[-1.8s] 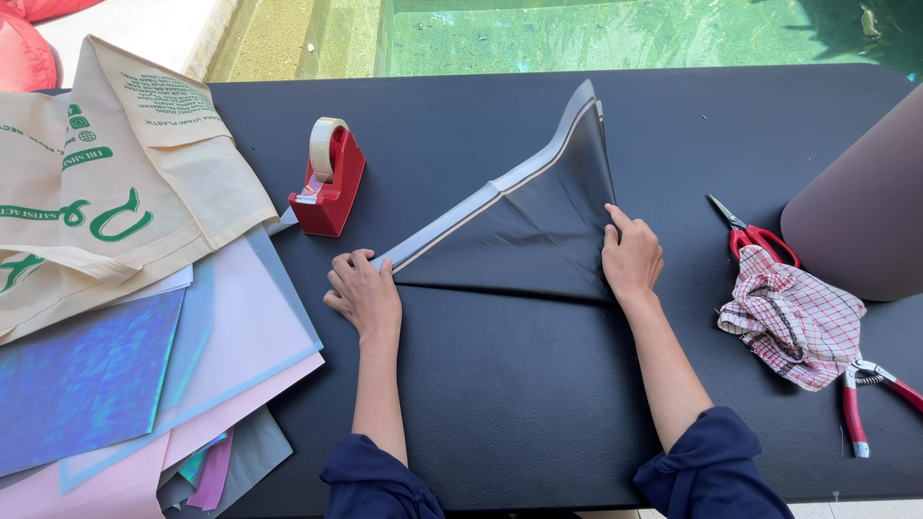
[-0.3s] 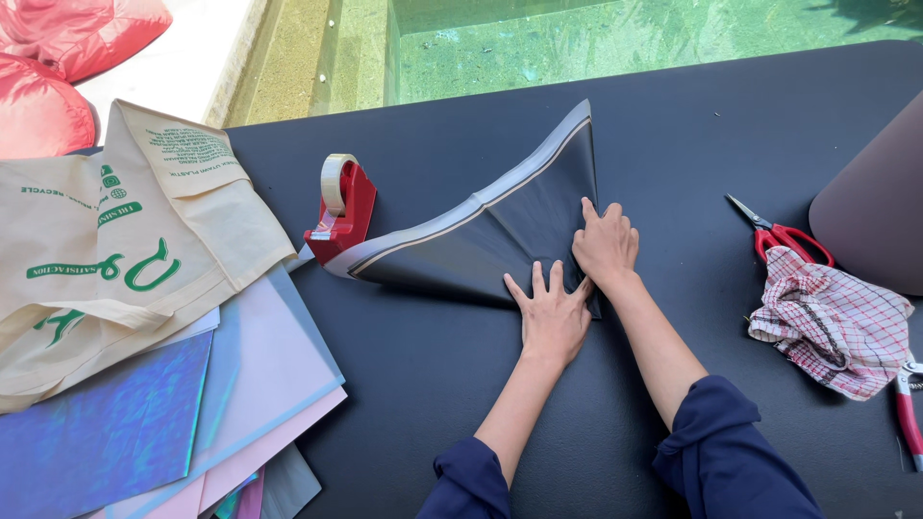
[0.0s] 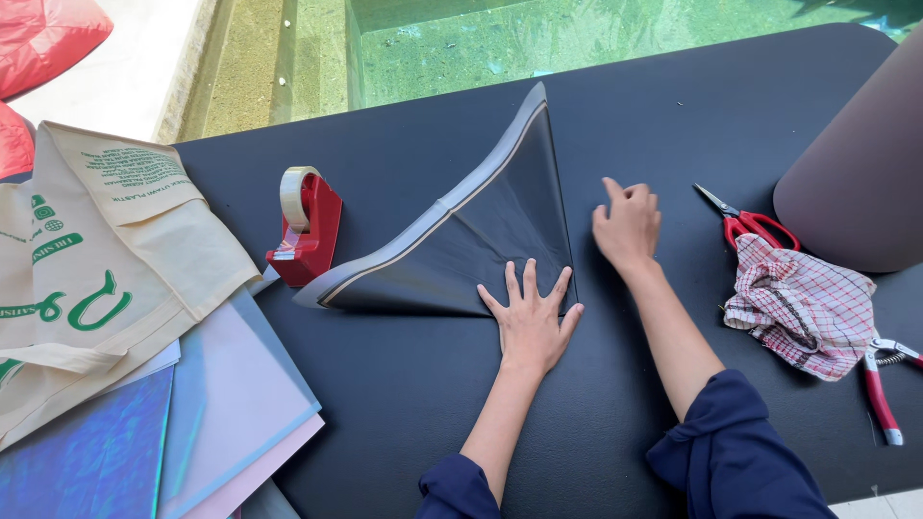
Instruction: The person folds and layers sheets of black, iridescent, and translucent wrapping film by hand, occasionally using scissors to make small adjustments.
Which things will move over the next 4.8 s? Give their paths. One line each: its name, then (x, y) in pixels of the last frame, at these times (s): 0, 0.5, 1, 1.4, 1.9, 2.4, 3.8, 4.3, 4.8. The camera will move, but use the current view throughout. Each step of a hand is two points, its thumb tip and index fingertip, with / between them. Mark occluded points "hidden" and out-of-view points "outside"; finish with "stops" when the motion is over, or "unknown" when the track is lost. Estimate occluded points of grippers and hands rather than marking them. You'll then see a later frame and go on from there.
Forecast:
black wrapping film with grey border: (476, 242) (460, 240) (450, 240) (447, 241) (448, 241) (437, 239) (425, 242) (426, 225) (431, 239)
red-handled scissors: (746, 222) (666, 222) (559, 240) (567, 247) (570, 255) (527, 264) stops
red tape dispenser: (304, 228) (304, 228) (304, 228) (304, 228) (304, 228) (304, 228) (309, 196) (380, 190) (337, 192)
left hand: (578, 305)/(566, 272) (557, 295)/(536, 257) (548, 291)/(517, 259) (527, 288)/(492, 261) (447, 284)/(414, 264) (347, 305)/(321, 291) (352, 296)/(311, 284) (431, 294)/(383, 276) (439, 306)/(396, 276)
right hand: (610, 215)/(611, 186) (653, 225)/(645, 213) (545, 247)/(539, 235) (529, 257)/(523, 240) (522, 263)/(513, 249) (374, 275)/(355, 260) (290, 246)/(317, 183) (370, 233)/(382, 179) (330, 232)/(340, 182)

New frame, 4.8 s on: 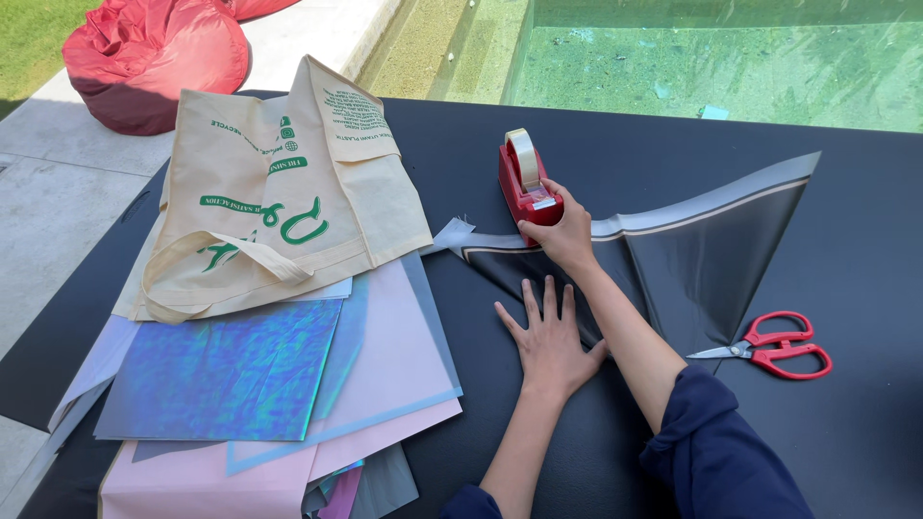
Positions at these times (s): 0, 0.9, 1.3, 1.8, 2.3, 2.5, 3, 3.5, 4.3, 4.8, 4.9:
black wrapping film with grey border: (656, 274) (674, 275) (667, 276) (657, 298) stops
red-handled scissors: (767, 347) (748, 332) (743, 317) (760, 305) stops
iridescent blue film sheet: (224, 371) (224, 371) (224, 371) (224, 371) (229, 365) (235, 367) (271, 424) (430, 417) (423, 430) (411, 295) (407, 305)
white translucent film sheet: (329, 291) (329, 291) (329, 291) (329, 291) (329, 291) (329, 291) (296, 343) (364, 344) (354, 368) (425, 271) (413, 284)
left hand: (611, 339)/(568, 290) (714, 384)/(682, 324) (676, 351)/(668, 323) (408, 393)/(399, 366) (288, 466)/(258, 438) (285, 468)/(216, 454) (245, 499)/(214, 492) (422, 464)/(420, 448) (454, 451)/(461, 410) (442, 451)/(420, 410) (417, 445)/(414, 407)
right hand: (518, 224)/(544, 178) (747, 355)/(744, 334) (716, 320)/(715, 315) (469, 353)/(457, 352) (314, 414)/(287, 411) (311, 395)/(302, 399) (367, 401)/(352, 408) (562, 385)/(535, 387) (480, 487)/(449, 399) (502, 326)/(500, 295) (492, 364)/(483, 325)

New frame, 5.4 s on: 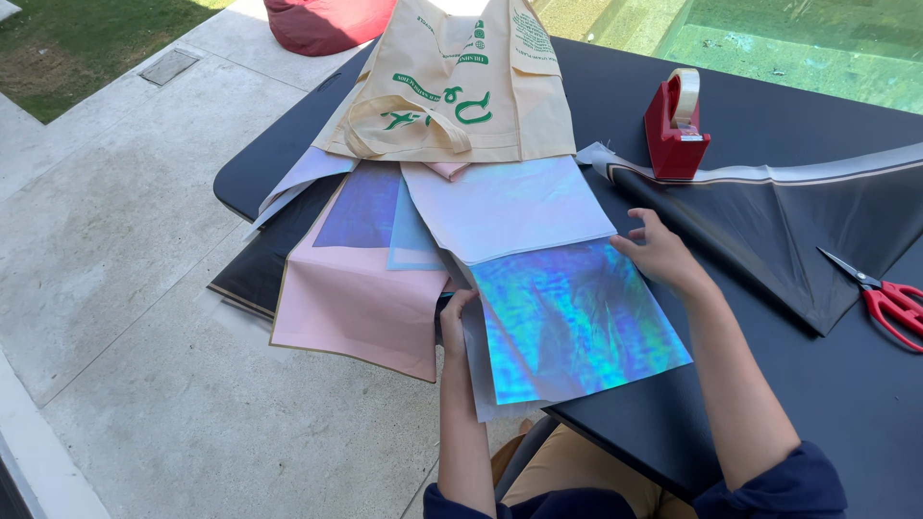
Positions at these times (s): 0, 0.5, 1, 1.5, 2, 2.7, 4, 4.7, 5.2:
iridescent blue film sheet: (570, 317) (574, 340) (629, 353) (818, 303) (892, 328) (903, 298) (904, 302) outside outside
white translucent film sheet: (508, 208) (517, 221) (495, 215) (460, 209) stops
left hand: (477, 300)/(483, 293) (496, 286)/(430, 263) (584, 263)/(552, 245) (612, 240)/(588, 208) (742, 275)/(708, 243) (792, 275)/(772, 265) (641, 216)/(661, 206) (749, 228)/(750, 212) (785, 209)/(767, 219)
right hand: (606, 241)/(624, 218) (628, 265)/(631, 238) (661, 287)/(646, 212) outside outside (833, 312)/(850, 274) outside outside/(838, 391) outside

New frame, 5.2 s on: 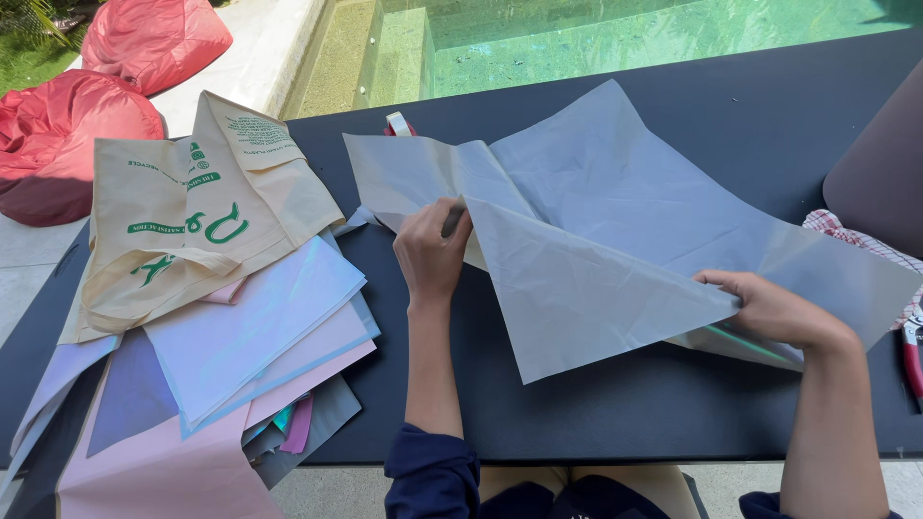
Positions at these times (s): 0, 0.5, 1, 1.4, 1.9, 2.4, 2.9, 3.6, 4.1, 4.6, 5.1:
iridescent blue film sheet: (606, 245) (620, 241) (619, 267) (615, 276) (599, 299) (608, 326) (600, 287) (581, 275) (584, 275) (585, 269) (590, 265)
left hand: (467, 205)/(463, 217) (490, 204)/(471, 215) (478, 246)/(465, 259) (498, 270)/(476, 271) (492, 271)/(470, 291) (533, 259)/(523, 255) (515, 250)/(503, 246) (491, 243)/(479, 244) (489, 235)/(476, 241) (482, 231)/(467, 239) (504, 224)/(501, 223)
right hand: (716, 314)/(674, 308) (713, 244)/(732, 260) (702, 249)/(704, 236) (691, 256)/(689, 238) (644, 258)/(655, 240) (633, 241)/(640, 236) (615, 196)/(618, 191) (597, 176)/(594, 177) (598, 172)/(592, 173) (596, 168)/(591, 169) (595, 166)/(589, 166)

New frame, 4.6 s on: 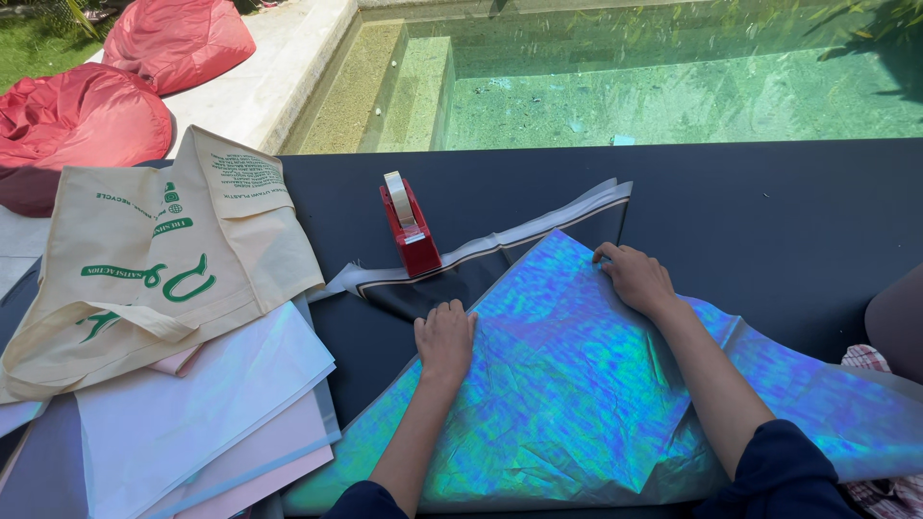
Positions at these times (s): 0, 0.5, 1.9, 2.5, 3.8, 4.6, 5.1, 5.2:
iridescent blue film sheet: (584, 375) (590, 373) (608, 333) (613, 332) (636, 320) (619, 309) (564, 307) (532, 300)
left hand: (474, 315)/(456, 321) (497, 316)/(495, 313) (608, 402)/(581, 351) (611, 391)/(585, 339) (620, 391)/(596, 336) (629, 405)/(615, 374) (628, 407)/(624, 387) (621, 405)/(618, 388)
right hand: (606, 261)/(600, 259) (605, 258)/(598, 255) (612, 338)/(621, 304) (716, 391)/(776, 410) (737, 379)/(794, 375) (750, 380)/(803, 369) (630, 370)/(646, 335) (604, 370)/(589, 331)

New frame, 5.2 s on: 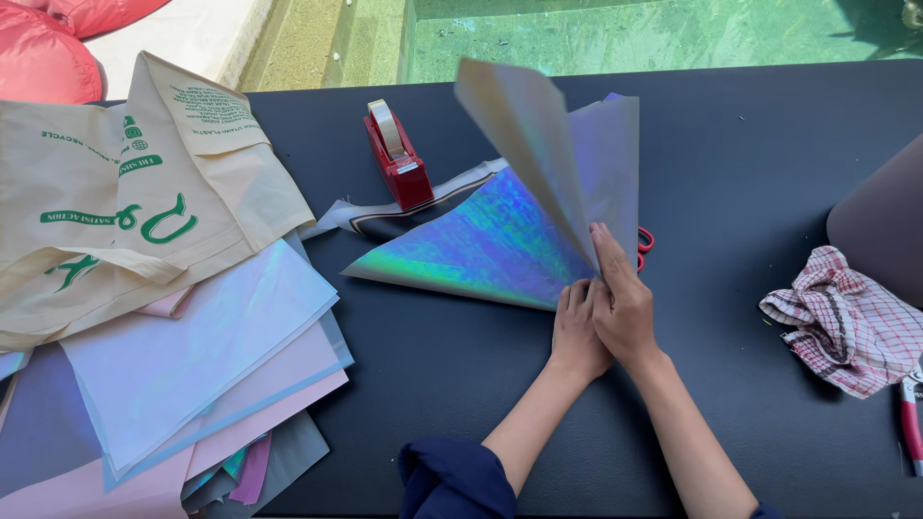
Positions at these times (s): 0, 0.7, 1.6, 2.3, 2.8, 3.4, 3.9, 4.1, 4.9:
iridescent blue film sheet: (534, 216) (523, 223) (542, 217) (535, 215) (538, 212) (535, 214) (544, 214) (542, 212) (587, 209)
left hand: (619, 311)/(616, 296) (451, 283)/(413, 277) (484, 285)/(451, 260) (463, 270)/(410, 253) (535, 273)/(504, 251) (575, 285)/(555, 244) (603, 298)/(553, 243) (602, 293)/(550, 240) (493, 238)/(473, 235)
right hand: (606, 276)/(595, 237) (552, 294)/(519, 266) (555, 290)/(517, 270) (546, 301)/(511, 289) (561, 287)/(533, 274) (605, 237)/(640, 207) (622, 209)/(627, 199) (603, 215)/(616, 202) (644, 240)/(661, 212)

